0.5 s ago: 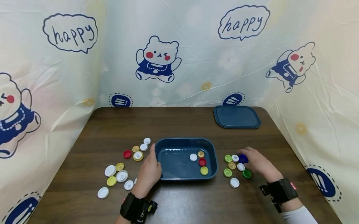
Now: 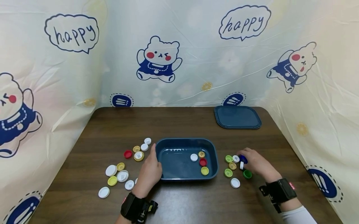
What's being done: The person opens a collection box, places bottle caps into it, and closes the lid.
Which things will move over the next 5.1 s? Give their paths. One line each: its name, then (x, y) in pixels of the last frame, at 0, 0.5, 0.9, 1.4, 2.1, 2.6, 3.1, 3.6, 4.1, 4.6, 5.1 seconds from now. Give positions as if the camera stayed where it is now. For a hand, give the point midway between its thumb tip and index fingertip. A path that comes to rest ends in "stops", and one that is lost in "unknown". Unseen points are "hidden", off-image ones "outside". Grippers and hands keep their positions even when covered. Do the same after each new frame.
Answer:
blue bottle cap: (243, 159) (244, 160) (247, 157) (240, 147) (212, 143) (197, 154) (193, 163) (192, 166) stops
small white bottle cap: (242, 166) (241, 166) (236, 174) stops
right hand: (235, 162) (238, 164) (240, 160) (232, 150) (204, 146) (190, 157) (185, 165) (191, 153) (220, 148) (229, 160) (229, 161)

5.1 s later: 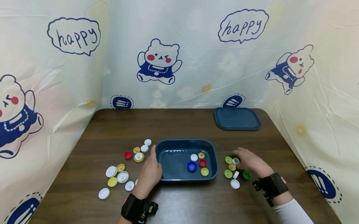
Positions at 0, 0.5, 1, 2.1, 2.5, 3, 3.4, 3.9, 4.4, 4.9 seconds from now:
white bottle cap with printed inside: (236, 161) (236, 159) (235, 151) (210, 145) (196, 148) (186, 152) (185, 155) (174, 161) stops
right hand: (228, 162) (229, 162) (228, 154) (204, 149) (190, 152) (180, 156) (178, 155) (185, 151) (208, 144) (220, 152)

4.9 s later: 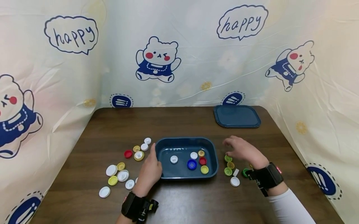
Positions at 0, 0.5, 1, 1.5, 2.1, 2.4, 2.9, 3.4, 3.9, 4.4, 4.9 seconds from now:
light green bottle cap: (228, 158) (228, 158) (227, 157) (227, 150) (210, 142) (199, 145) (186, 151) stops
right hand: (220, 150) (219, 158) (218, 159) (219, 152) (202, 145) (191, 149) (179, 155) (177, 153) (189, 148) (209, 148) (221, 162)

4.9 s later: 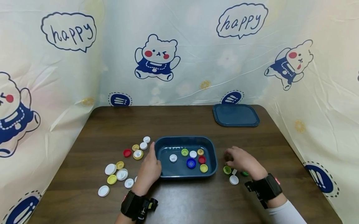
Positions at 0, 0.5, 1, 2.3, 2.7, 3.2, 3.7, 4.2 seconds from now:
gold bottle cap: (230, 164) (230, 163) (231, 161) (193, 146) (182, 152) (181, 159) stops
right hand: (220, 161) (222, 166) (224, 164) (185, 150) (175, 155) (173, 154) (178, 148) (194, 143)

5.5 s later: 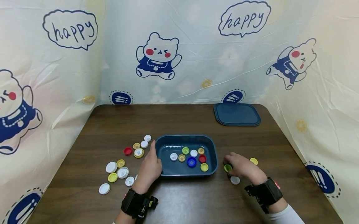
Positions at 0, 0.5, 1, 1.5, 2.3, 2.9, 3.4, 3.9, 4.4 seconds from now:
light green bottle cap: (228, 168) (225, 158) (216, 146) (204, 144) (181, 145) (177, 149) stops
right hand: (221, 170) (219, 160) (210, 148) (197, 147) (174, 149) (175, 146) (187, 146) (215, 152) (230, 169)

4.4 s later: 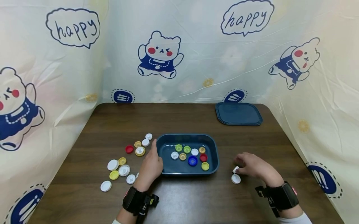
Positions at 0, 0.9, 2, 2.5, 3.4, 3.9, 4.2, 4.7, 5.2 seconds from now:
small white bottle cap: (236, 169) (231, 164) (215, 146) (195, 148) (179, 162) stops
right hand: (231, 168) (224, 165) (208, 149) (187, 152) (171, 163) (177, 158) (188, 154) (221, 149) (243, 156)

